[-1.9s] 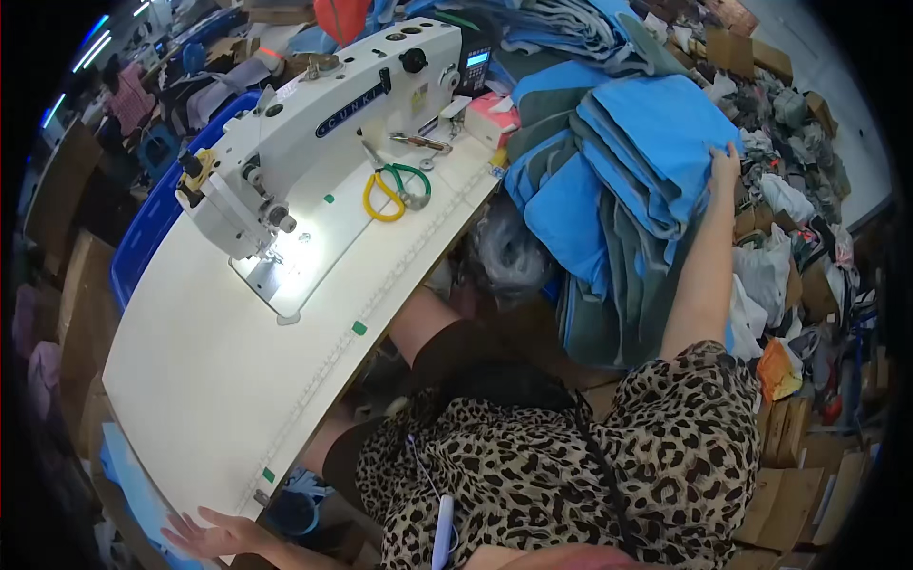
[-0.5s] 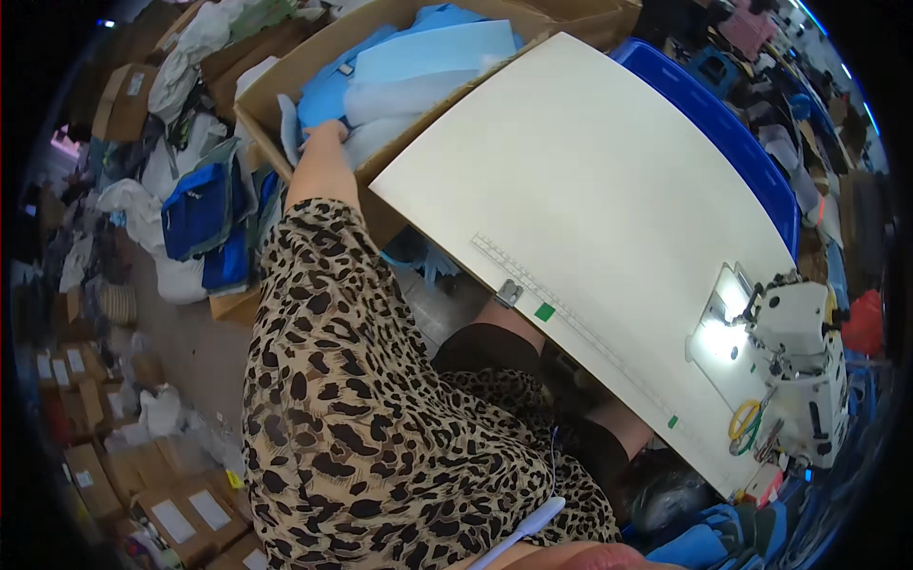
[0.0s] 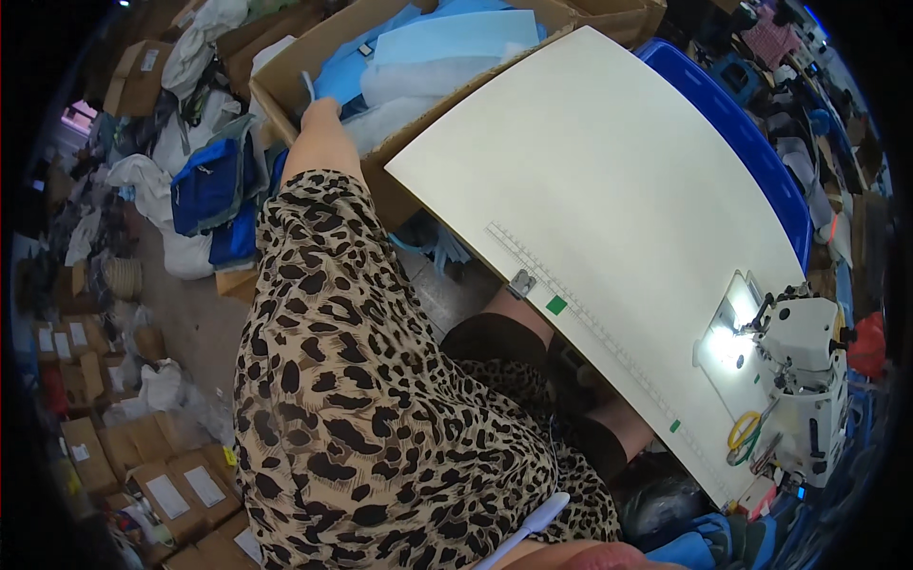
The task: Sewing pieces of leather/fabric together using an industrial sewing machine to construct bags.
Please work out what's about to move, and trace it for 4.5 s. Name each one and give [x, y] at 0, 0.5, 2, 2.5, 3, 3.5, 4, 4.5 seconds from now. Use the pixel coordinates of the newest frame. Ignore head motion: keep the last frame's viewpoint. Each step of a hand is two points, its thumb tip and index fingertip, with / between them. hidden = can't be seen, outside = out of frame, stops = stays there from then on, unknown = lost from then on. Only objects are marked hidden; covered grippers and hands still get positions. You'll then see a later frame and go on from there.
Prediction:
dark green fabric panel: [310, 88] [306, 47] [612, 300] [615, 304] [623, 315] [674, 335] [674, 335] [646, 329]
green zipper strip: hidden hidden hidden hidden [685, 511] [670, 435] [668, 354] [652, 317]
left hand: [321, 110]/[309, 112] outside [640, 276]/[662, 237] [641, 287]/[660, 247] [642, 304]/[663, 261] [677, 414]/[700, 411] [706, 298]/[697, 291] [716, 271]/[705, 262]

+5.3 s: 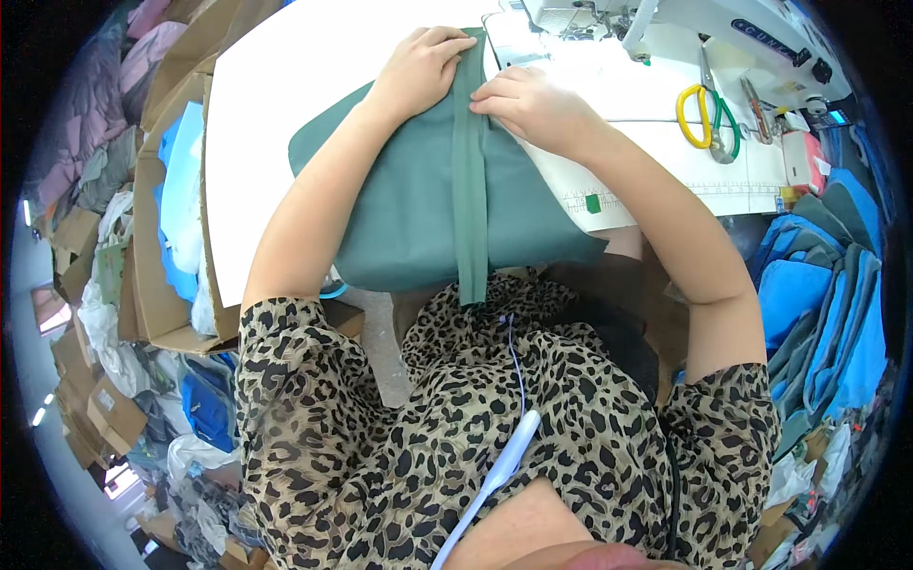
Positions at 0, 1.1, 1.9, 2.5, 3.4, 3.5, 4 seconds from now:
dark green fabric panel: [428, 192] [483, 227] [474, 225] [494, 232] [483, 207] [482, 206] [476, 213]
green zipper strip: [469, 171] [544, 191] [543, 191] [588, 173] [594, 162] [597, 168] [587, 171]
bright blue fabric panel: hidden hidden hidden [134, 321] [134, 321] [144, 290] [114, 306]
left hand: [457, 53]/[473, 40] [516, 138]/[525, 104] [514, 133]/[516, 90] [539, 122]/[520, 50] [198, 286]/[194, 285] [200, 283]/[197, 276] [121, 290]/[120, 287]
right hand: [499, 111]/[478, 107] [559, 153]/[543, 141] [553, 135]/[540, 127] [587, 112]/[571, 109] [591, 110]/[574, 109] stops

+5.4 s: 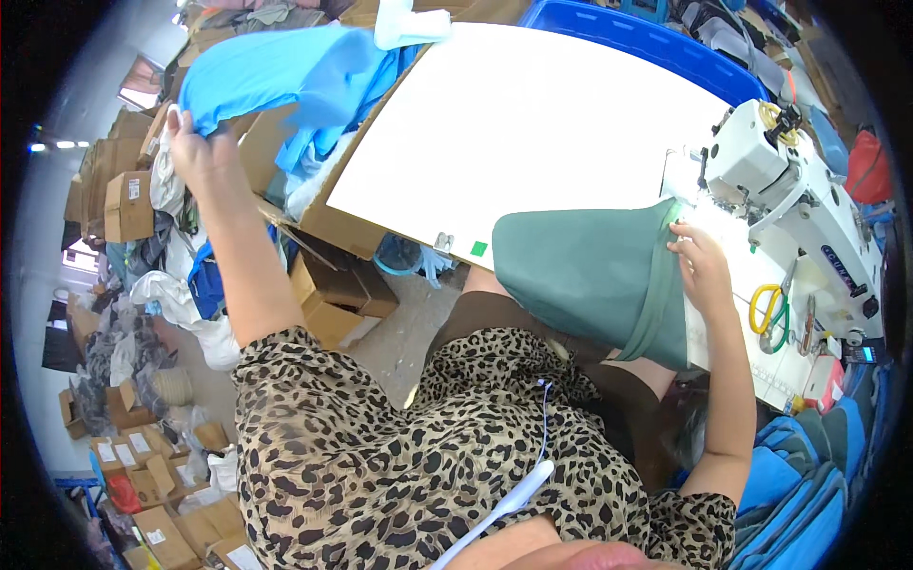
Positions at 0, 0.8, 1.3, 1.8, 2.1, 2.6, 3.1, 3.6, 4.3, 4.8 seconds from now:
dark green fabric panel: [592, 275] [588, 329] [659, 344] [656, 325] stops
green zipper strip: [659, 285] [650, 355] [637, 346] [640, 323] [651, 302] [656, 283] hidden hidden hidden hidden
bright blue fabric panel: [285, 74] [619, 216] [599, 230] [555, 288] [556, 296] [560, 306] [565, 308] stops
left hand: [178, 117]/[166, 114] [471, 67]/[461, 51] [607, 224]/[635, 176] [623, 256]/[650, 227] [637, 254]/[657, 230] [649, 238]/[672, 220] [650, 230]/[673, 215] [650, 230]/[667, 216] [645, 232]/[662, 215] [642, 230]/[660, 213]
right hand: [683, 255]/[677, 249] [684, 280]/[682, 259] [675, 273]/[671, 251] [671, 251]/[669, 246] [670, 252]/[667, 245] [666, 252]/[666, 247] [664, 251]/[667, 249] stops

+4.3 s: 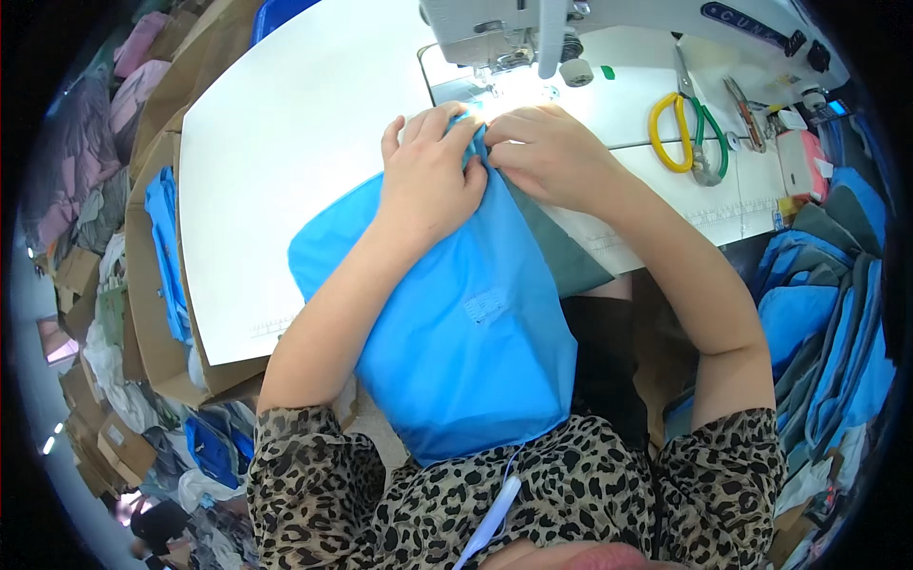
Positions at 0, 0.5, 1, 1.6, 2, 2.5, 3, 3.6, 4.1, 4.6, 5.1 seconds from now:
dark green fabric panel: [566, 259] [563, 259] [551, 268] [558, 265] [565, 259] [582, 252] [591, 251] [614, 247] [612, 249] [623, 248] [618, 243]
bright blue fabric panel: [456, 306] [453, 308] [445, 308] [447, 308] [452, 308] [465, 306] [478, 306] [488, 296] stops
left hand: [469, 161]/[476, 125] [463, 163]/[470, 125] [449, 165]/[458, 125] [454, 163]/[463, 127] [462, 161]/[470, 129] [483, 154]/[489, 123] [494, 155]/[496, 124] [501, 142]/[494, 114] stops
right hand: [501, 167]/[499, 163] [495, 165]/[495, 165] [487, 172]/[480, 173] [491, 170]/[482, 169] [497, 164]/[489, 157] [515, 159]/[511, 152] [527, 160]/[520, 151] [532, 141]/[524, 134] [529, 141]/[521, 134] [532, 132]/[528, 127] [537, 136]/[524, 127]

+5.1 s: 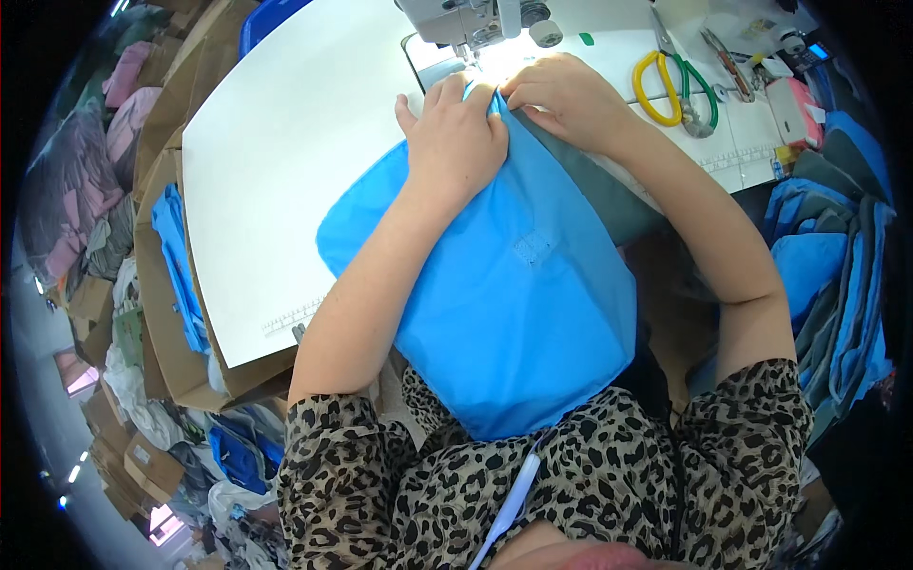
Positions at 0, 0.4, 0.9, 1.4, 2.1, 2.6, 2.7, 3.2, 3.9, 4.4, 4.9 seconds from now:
dark green fabric panel: [621, 207] [603, 211] [607, 212] [618, 211] [631, 207] [629, 199] [632, 203] [651, 227] [655, 232] [661, 236] [645, 243]
bright blue fabric panel: [496, 271] [475, 264] [485, 266] [494, 276] [488, 249] [487, 254] [486, 254] [475, 236] [477, 240] [487, 236] [464, 226]
left hand: [488, 116]/[483, 93] [476, 139]/[486, 108] [493, 142]/[502, 108] [491, 135]/[498, 110] [472, 140]/[489, 114] [484, 139]/[496, 109] [485, 137]/[495, 109] [471, 120]/[483, 91] [481, 129]/[494, 107] [497, 128]/[497, 103] [473, 118]/[475, 90]
right hand: [528, 110]/[515, 102] [539, 140]/[523, 139] [533, 138]/[524, 136] [530, 134]/[522, 135] [541, 137]/[526, 133] [539, 132]/[528, 131] [538, 131]/[528, 131] [525, 119]/[514, 115] [544, 124]/[535, 122] [540, 123]/[529, 120] [528, 109]/[512, 102]

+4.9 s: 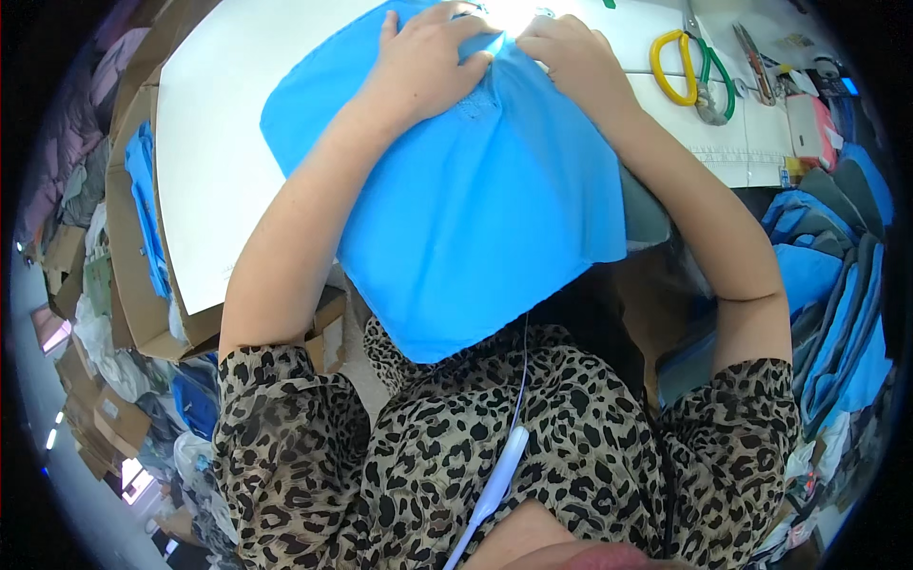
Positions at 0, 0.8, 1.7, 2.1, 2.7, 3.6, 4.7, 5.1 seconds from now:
dark green fabric panel: [645, 217] [633, 211] [637, 214] [639, 214] [598, 198] [597, 204] [580, 197] [561, 144]
bright blue fabric panel: [454, 171] [460, 171] [462, 175] [456, 171] [422, 151] [430, 152] [411, 144] [388, 106]
left hand: [480, 59]/[487, 32] [482, 77]/[493, 50] [509, 81]/[512, 52] [515, 83]/[512, 53] [477, 54]/[487, 27] [492, 90]/[504, 63] [483, 78]/[494, 51] [469, 56]/[483, 29]
right hand: [540, 60]/[523, 51] [551, 81]/[541, 76] [552, 85]/[542, 73] [554, 86]/[543, 75] [540, 77]/[522, 64] [552, 101]/[540, 89] [532, 94]/[525, 87] [530, 63]/[517, 55]

